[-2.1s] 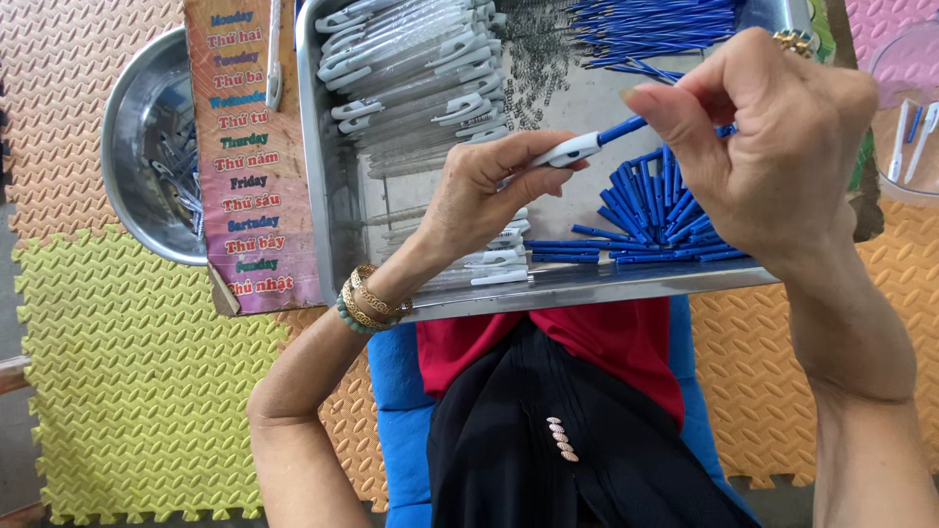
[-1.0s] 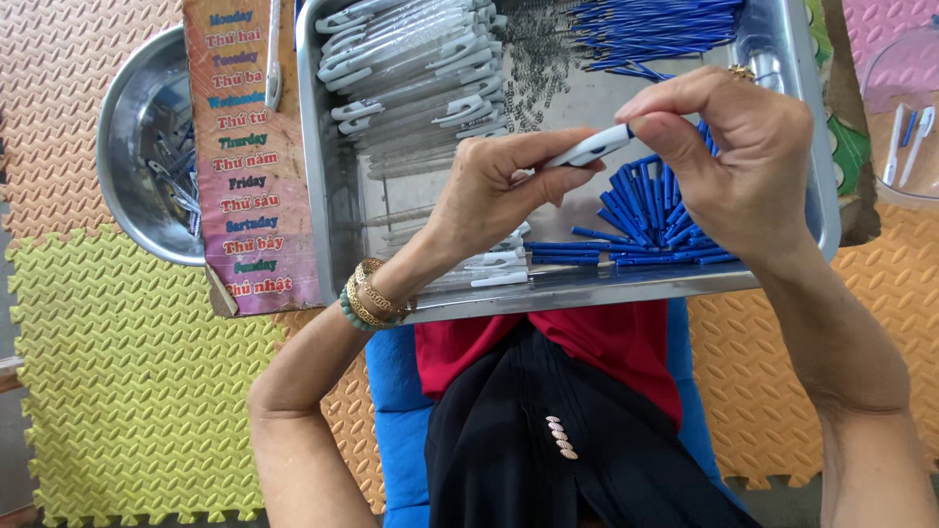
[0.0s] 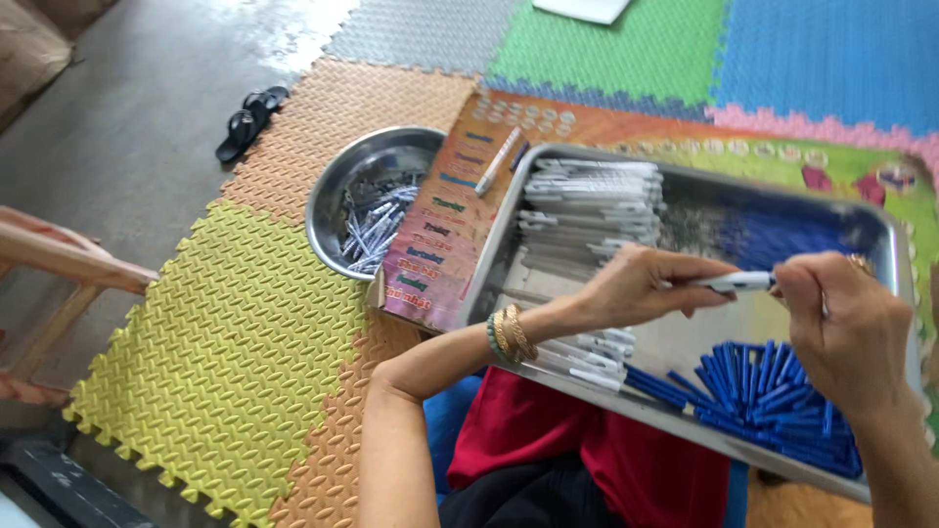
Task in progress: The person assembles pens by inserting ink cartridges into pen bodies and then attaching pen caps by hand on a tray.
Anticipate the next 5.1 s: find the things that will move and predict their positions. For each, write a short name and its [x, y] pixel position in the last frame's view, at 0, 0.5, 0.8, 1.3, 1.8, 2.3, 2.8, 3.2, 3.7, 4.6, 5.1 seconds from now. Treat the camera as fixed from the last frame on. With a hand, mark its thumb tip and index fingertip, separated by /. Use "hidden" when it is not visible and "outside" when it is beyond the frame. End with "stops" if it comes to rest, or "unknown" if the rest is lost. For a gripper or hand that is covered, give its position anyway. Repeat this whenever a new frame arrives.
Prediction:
clear pen body with white clip: [722, 283] [724, 296] [707, 283] [670, 239] [654, 214] [662, 214] [655, 214] [660, 219] [660, 220] [671, 211] [659, 228]
blue plastic pen plunger: [773, 280] [778, 297] hidden hidden hidden [712, 201] [763, 184] [752, 193] [734, 197] hidden hidden
left hand: [718, 304]/[739, 279] [719, 315]/[748, 294] [705, 297]/[732, 272] [674, 255]/[696, 218] [659, 233]/[684, 195] [652, 226]/[681, 207] [646, 225]/[676, 201] [649, 230]/[679, 204] [648, 234]/[679, 203] [661, 224]/[691, 198] [664, 267]/[690, 212]
right hand: [788, 269]/[789, 277] [785, 297]/[786, 283] [770, 273]/[766, 283] [735, 216]/[735, 232] [719, 190]/[714, 185] [716, 195]/[714, 182] [848, 159]/[824, 159] [800, 162]/[794, 173] [759, 160]/[800, 174] [735, 210]/[724, 193] [715, 204]/[723, 198]

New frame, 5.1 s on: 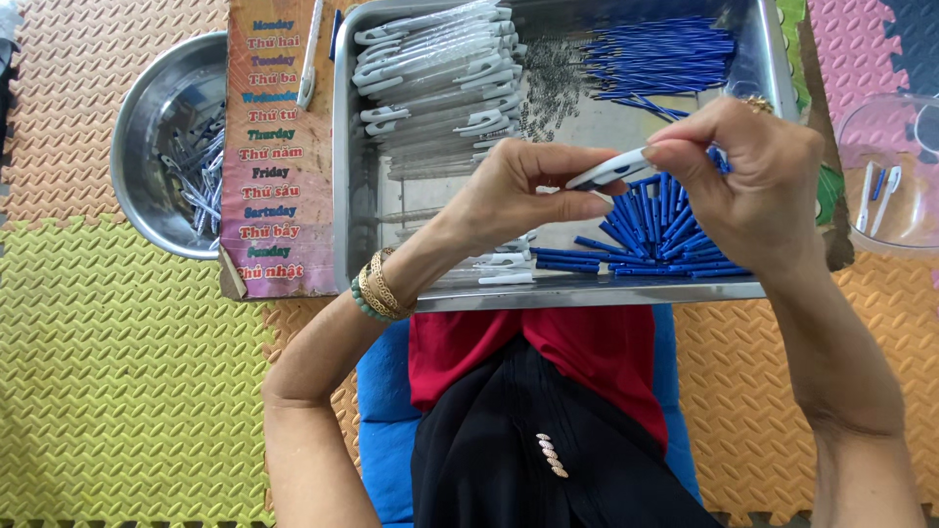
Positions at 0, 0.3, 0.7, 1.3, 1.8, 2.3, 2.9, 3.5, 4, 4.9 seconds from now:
clear pen body with white clip: [599, 175] [607, 175] [603, 169] [607, 164] [605, 164] [626, 174] [622, 161] [616, 169] [615, 169] [598, 166]
blue plastic pen plunger: hidden hidden hidden hidden [657, 153] [660, 150] [664, 146] [685, 141] stops
left hand: [605, 214]/[629, 156] [611, 203]/[630, 165] [610, 195]/[626, 149] [603, 188]/[624, 150] [610, 186]/[631, 154] [614, 187]/[633, 167] [610, 175]/[638, 157] [603, 181]/[633, 161] [601, 181]/[627, 155] [589, 179]/[611, 155]
right hand: [652, 146]/[661, 143] [659, 155]/[684, 160] [663, 150]/[669, 144] [660, 152]/[668, 147] [672, 145]/[666, 143] [653, 146]/[670, 221] [673, 129]/[681, 143] [719, 110]/[731, 126] [722, 108]/[728, 132] [733, 96]/[741, 127]

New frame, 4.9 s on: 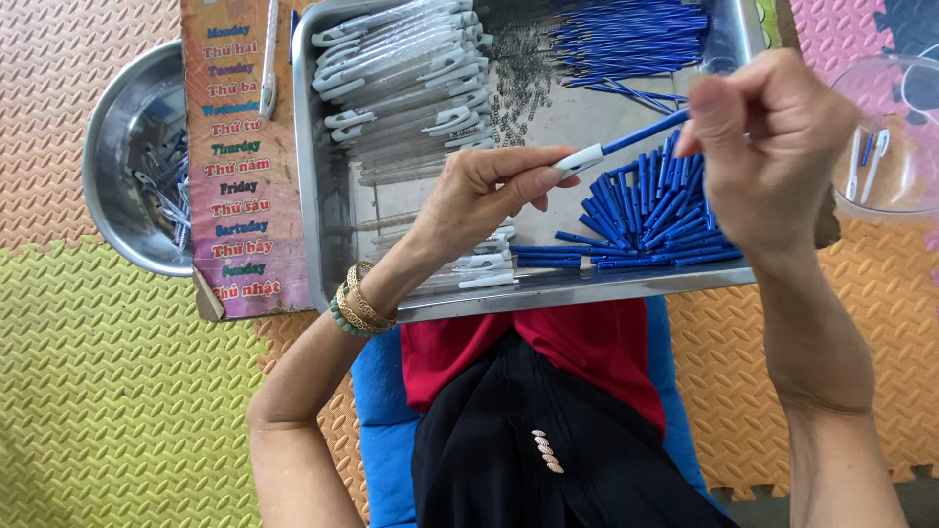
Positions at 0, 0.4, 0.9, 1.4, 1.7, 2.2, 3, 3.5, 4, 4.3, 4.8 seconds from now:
clear pen body with white clip: [565, 166] [546, 166] [536, 169] [537, 168] [540, 168] [548, 170] [570, 165] [551, 168] [551, 169] [550, 170] [554, 177]
blue plastic pen plunger: [647, 132] [623, 127] [609, 127] [603, 132] [600, 135] [599, 144] [611, 149] [640, 132] [629, 129] [631, 128] [628, 140]
left hand: [556, 180]/[578, 153] [535, 176]/[561, 154] [525, 179]/[551, 156] [529, 182]/[549, 153] [532, 181]/[555, 154] [539, 183]/[564, 157] [558, 174]/[585, 158] [540, 177]/[567, 156] [541, 177]/[568, 161] [539, 179]/[565, 159] [545, 190]/[569, 161]
right hand: [698, 85]/[711, 115] [666, 87]/[659, 82] [645, 88]/[649, 95] [621, 93]/[639, 109] [616, 96]/[639, 110] [604, 117]/[628, 128] [619, 135]/[625, 134] [693, 96]/[698, 103] [653, 124]/[638, 100] [648, 107]/[659, 103] [637, 116]/[653, 118]

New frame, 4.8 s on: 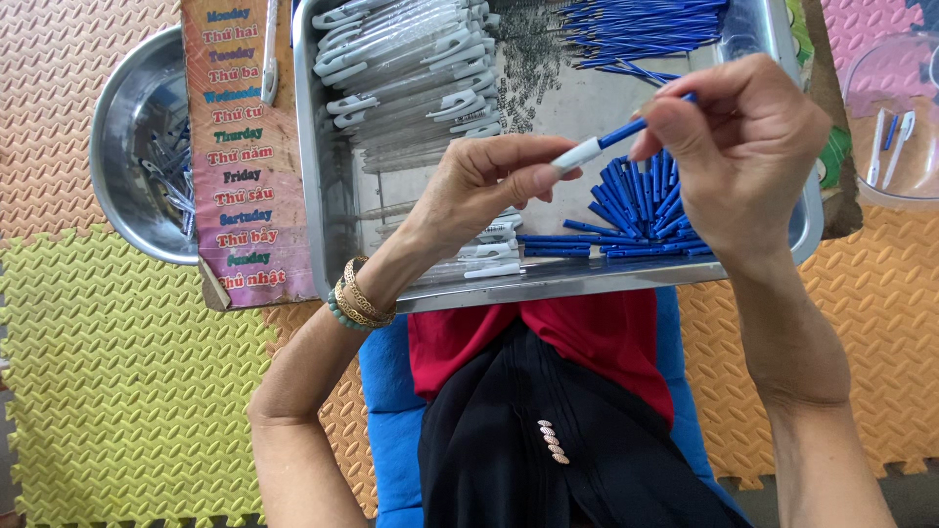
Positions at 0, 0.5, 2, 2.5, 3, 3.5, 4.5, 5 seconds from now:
clear pen body with white clip: [562, 163] [568, 166] [589, 144] [547, 131] [121, 118] hidden hidden hidden
blue plastic pen plunger: [641, 123] [637, 127] [637, 111] [592, 85] [101, 60] hidden hidden hidden
thin blue ink cartridge: hidden hidden hidden hidden [650, 75] [647, 75] [613, 134] [598, 135]
left hand: [552, 177]/[579, 146] [556, 179]/[587, 153] [578, 155]/[605, 130] [537, 150]/[563, 128] [135, 107]/[131, 88] [425, 105]/[442, 79] [552, 98]/[557, 88] [550, 94]/[557, 80]
right hand: [652, 97]/[668, 98] [629, 111]/[655, 111] [652, 127]/[633, 96] [650, 121]/[639, 67] [672, 90]/[674, 66] [688, 84]/[678, 67] [644, 152]/[634, 133] [625, 156]/[616, 133]

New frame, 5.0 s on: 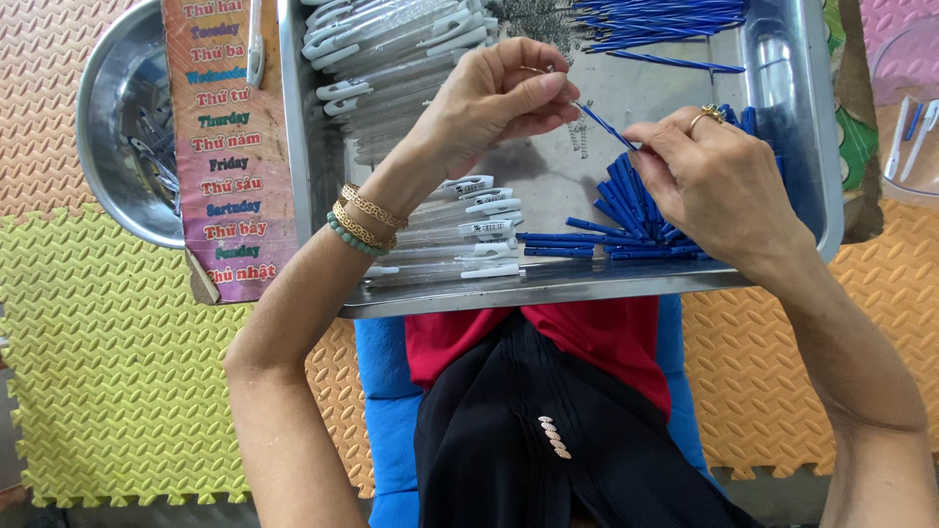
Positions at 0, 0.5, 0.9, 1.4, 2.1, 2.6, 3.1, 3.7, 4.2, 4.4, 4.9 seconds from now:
thin blue ink cartridge: [609, 129] [609, 126] [602, 124] [582, 158] [563, 166] hidden hidden hidden hidden hidden hidden
small metal spring: [566, 97] [579, 99] [586, 106] [561, 154] hidden hidden hidden hidden hidden hidden hidden
clear pen body with white clip: hidden hidden hidden [476, 152] [505, 164] [482, 120] [448, 121] [465, 141] [507, 170] [529, 183] [544, 208]
blue plastic pen plunger: hidden hidden hidden hidden hidden hidden hidden hidden [625, 171] [636, 159] [654, 172]
blue plastic pen plunger: hidden hidden hidden hidden hidden hidden hidden hidden [611, 122] [575, 96] [575, 96]
left hand: [558, 86]/[567, 70] [568, 95]/[578, 78] [488, 132]/[489, 107] [476, 154]/[470, 137] [513, 179]/[528, 134] [497, 130]/[498, 98] [468, 139]/[461, 97] [483, 155]/[484, 126] [528, 185]/[531, 162] [546, 200]/[556, 170] [565, 228]/[579, 193]
right hand: [637, 153]/[628, 129] [634, 152]/[625, 128] [625, 153]/[622, 138] [619, 164]/[608, 155] [602, 154]/[589, 157] [654, 81]/[656, 64] [545, 125]/[543, 110] [610, 195]/[653, 169] [632, 194]/[631, 167] [636, 195]/[623, 131] [646, 155]/[673, 146]

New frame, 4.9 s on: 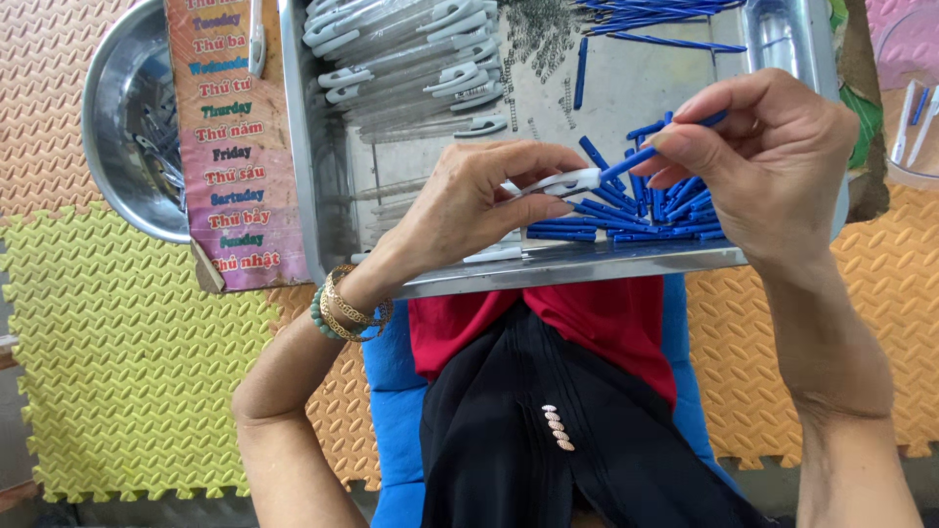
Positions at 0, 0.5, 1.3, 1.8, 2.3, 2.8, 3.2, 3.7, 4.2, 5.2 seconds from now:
clear pen body with white clip: [550, 185] [523, 212] [534, 227] [533, 226] [537, 218] [523, 203] [318, 110] hidden hidden hidden
blue plastic pen plunger: [660, 147] [623, 184] [635, 207] [626, 207] [614, 199] [572, 189] hidden hidden hidden hidden
thin blue ink cartridge: [675, 43] [675, 43] [675, 43] [675, 43] [675, 43] [675, 43] [675, 43] [675, 43] [643, 38] [649, 100]
left hand: [572, 205]/[585, 170] [544, 228]/[570, 184] [555, 242]/[569, 206] [553, 243]/[568, 209] [554, 238]/[564, 197] [540, 221]/[550, 173] [313, 141]/[317, 95] [144, 140]/[101, 114] [520, 105]/[528, 82] [547, 68]/[556, 75]
right hand: [653, 130]/[679, 120] [652, 183]/[633, 163] [644, 196]/[657, 190] [635, 203]/[638, 187] [608, 197]/[650, 181] [575, 199]/[569, 178] [683, 146]/[681, 133] [687, 118]/[691, 105] [680, 53]/[681, 34] [677, 115]/[674, 94]

